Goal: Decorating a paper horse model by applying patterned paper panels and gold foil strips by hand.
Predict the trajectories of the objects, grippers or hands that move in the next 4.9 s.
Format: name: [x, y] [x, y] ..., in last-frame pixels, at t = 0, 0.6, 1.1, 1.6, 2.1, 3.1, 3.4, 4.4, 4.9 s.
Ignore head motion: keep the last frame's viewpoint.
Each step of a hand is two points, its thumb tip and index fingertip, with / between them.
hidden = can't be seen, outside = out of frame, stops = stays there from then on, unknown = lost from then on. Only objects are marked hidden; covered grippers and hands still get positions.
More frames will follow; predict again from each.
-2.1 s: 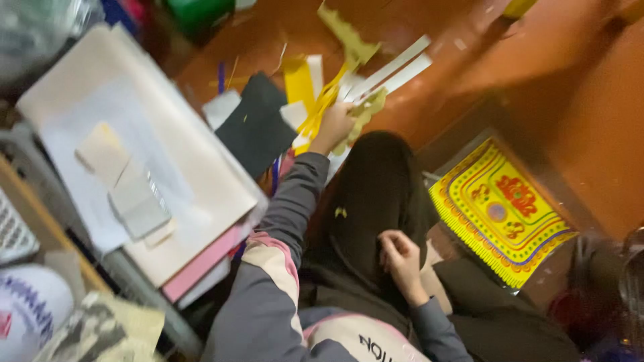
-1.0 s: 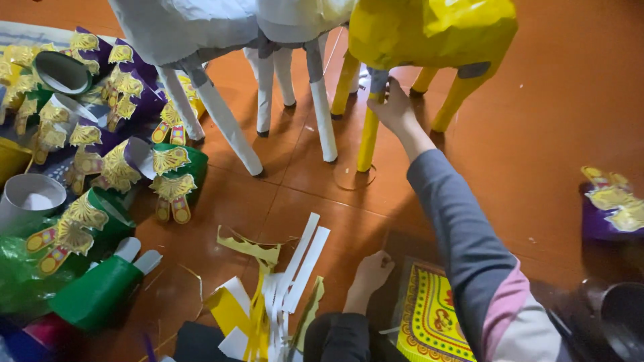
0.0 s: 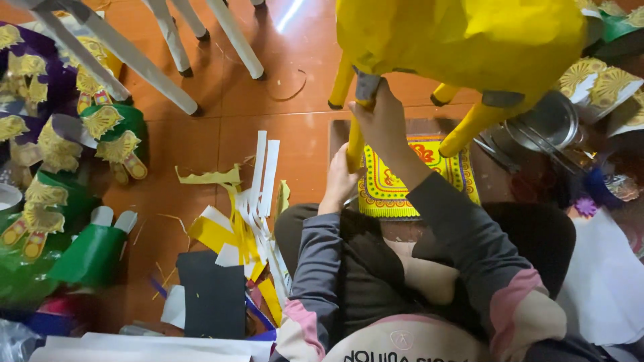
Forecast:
yellow paper horse: [458, 45] [437, 54] [416, 59] [426, 51] [441, 50] [437, 53] stops
dark glue brush: [543, 147] [543, 147] [542, 132] [548, 155] outside [416, 113] [451, 120] [434, 93] [433, 98]
left hand: [366, 171]/[348, 141] [364, 161]/[353, 145] stops
right hand: [352, 103]/[368, 93] [441, 169]/[442, 158] [558, 145]/[556, 152] [549, 174]/[545, 160] [460, 61]/[451, 43] [431, 148]/[425, 151] [450, 156]/[448, 151] [440, 136]/[432, 133] [445, 133]/[436, 132]

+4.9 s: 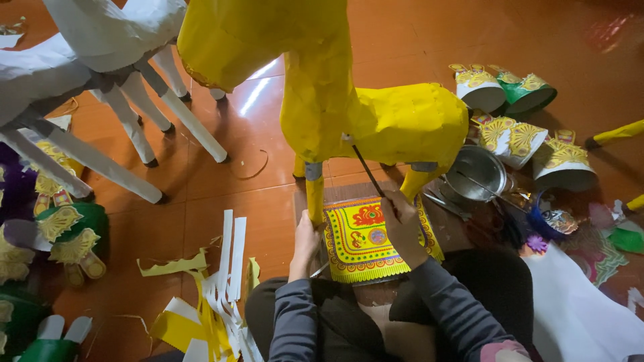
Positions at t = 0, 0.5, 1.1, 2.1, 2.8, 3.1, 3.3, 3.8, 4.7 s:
yellow paper horse: [372, 124] [372, 124] [371, 120] [367, 128] [353, 142] stops
dark glue brush: [366, 169] [364, 163] [400, 184] [480, 179] [440, 253] [402, 242] [403, 236] [407, 236] [489, 190]
left hand: [326, 225]/[314, 215] [326, 224]/[314, 214] [327, 222]/[315, 214] [332, 228]/[316, 214] [348, 273]/[350, 267] [352, 279]/[350, 266] [352, 281]/[349, 268] [351, 282]/[346, 270] [351, 274]/[348, 265]
right hand: [385, 196]/[378, 195] [380, 193]/[375, 194] [399, 197]/[396, 202] [505, 187]/[506, 193] [444, 255]/[440, 251] [409, 237]/[402, 235] [412, 232]/[410, 232] [419, 231]/[416, 229] [401, 224]/[396, 218]

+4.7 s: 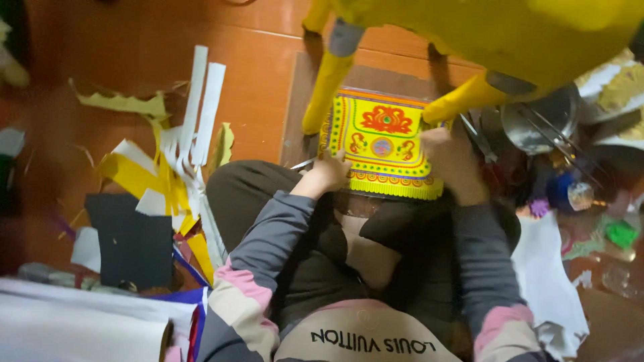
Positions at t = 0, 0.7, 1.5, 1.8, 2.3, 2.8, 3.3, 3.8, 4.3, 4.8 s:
scalloped gold foil ornament: hidden hidden hidden hidden hidden hidden [359, 169] [382, 142] [385, 140] [390, 144]
folded scalloped gold foil strip: [223, 146] [223, 146] [281, 171] [357, 168] [362, 147] [361, 147] [346, 151] [246, 107] [253, 114] [253, 114]
left hand: [347, 179]/[346, 167] [290, 129]/[286, 122] [286, 163]/[289, 156] [367, 161]/[368, 155] [366, 155]/[361, 145] [376, 166]/[368, 144] [355, 159]/[347, 155] [266, 129]/[255, 128] [383, 141]/[392, 119] [389, 142]/[398, 119]
right hand: [429, 145]/[425, 135] [383, 177]/[383, 162] [511, 130]/[508, 130] [492, 132]/[503, 118] [358, 179]/[369, 176] [365, 179]/[366, 176] [365, 177]/[370, 178] [385, 152]/[390, 147] [380, 151]/[386, 149] [371, 182]/[371, 176]

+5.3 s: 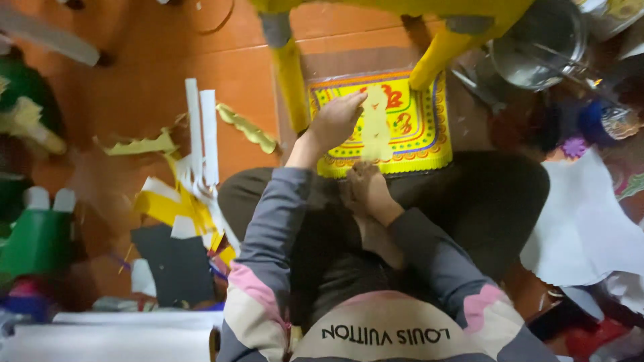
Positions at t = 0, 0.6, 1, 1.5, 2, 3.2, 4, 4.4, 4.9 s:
yellow patterned paper panel: [380, 125] [379, 128] [381, 124] [380, 124] [395, 125] [395, 75] [390, 42] stops
scalloped gold foil ornament: [375, 125] [375, 125] [375, 125] [380, 123] [388, 120] [408, 85] [405, 44] [408, 39] hidden
left hand: [362, 110]/[369, 92] [295, 143]/[298, 139] [302, 144]/[304, 139] [325, 151]/[325, 149] [310, 137]/[315, 156] [289, 30]/[293, 36] [283, 3]/[272, 24] outside outside
right hand: [342, 186]/[351, 178] [354, 171]/[354, 169] [361, 156]/[364, 155] [382, 137]/[385, 140] [391, 167]/[384, 169] [573, 1]/outside outside outside outside

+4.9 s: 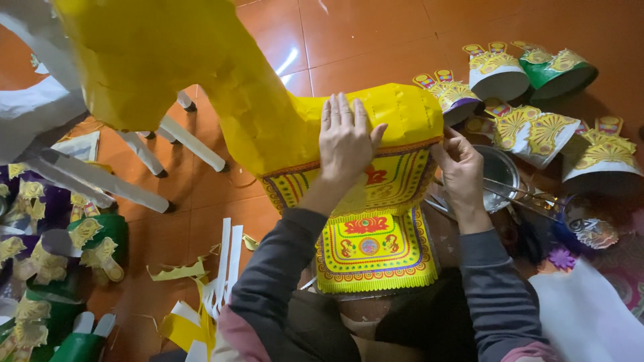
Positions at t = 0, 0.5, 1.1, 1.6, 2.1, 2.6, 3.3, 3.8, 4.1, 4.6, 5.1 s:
yellow paper horse: [337, 126] [337, 126] [337, 126] [331, 137] [330, 139] [343, 136] [364, 131] stops
yellow patterned paper panel: [357, 184] [359, 181] [357, 185] [350, 195] [333, 197] [319, 203] [359, 191] stops
white fringed paper strip: [234, 256] [234, 256] [234, 256] [234, 256] [234, 256] [234, 256] [234, 256] [229, 248] [234, 238] [246, 238] [251, 242]
left hand: [385, 123]/[357, 103] [379, 126]/[357, 110] [378, 130]/[356, 114] [269, 162]/[251, 142] [274, 191]/[220, 144] [262, 185]/[209, 147] [248, 252]/[247, 256] [221, 266]/[223, 261] [226, 250]/[228, 245] [243, 250]/[239, 250] [241, 245]/[238, 242]
right hand: [429, 142]/[436, 152] [427, 140]/[436, 151] [440, 130]/[453, 114] [421, 149]/[428, 149] [313, 178]/[307, 124] [331, 173]/[310, 126] [390, 256]/[395, 255] [381, 267]/[380, 264] [356, 278]/[362, 283] [250, 245]/[249, 241] [247, 236]/[246, 226]

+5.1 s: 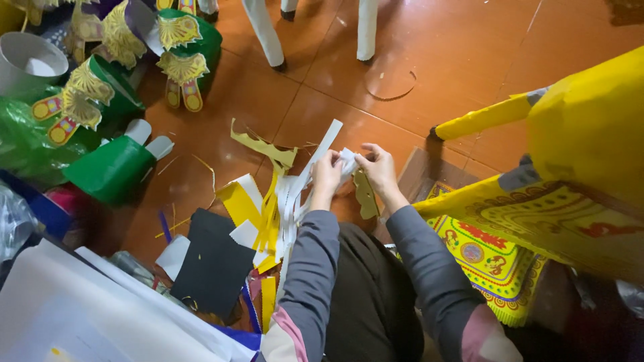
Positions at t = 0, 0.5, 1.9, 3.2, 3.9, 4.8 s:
yellow paper horse: [594, 141] [594, 141] [594, 141] [616, 166] [583, 155] [583, 155]
white fringed paper strip: [347, 163] [345, 162] [428, 173] outside outside hidden
left hand: [341, 162]/[339, 157] [354, 170]/[357, 163] [431, 187]/[428, 151] unknown
right hand: [355, 158]/[359, 147] [366, 169]/[362, 156] [450, 223]/[456, 200] unknown

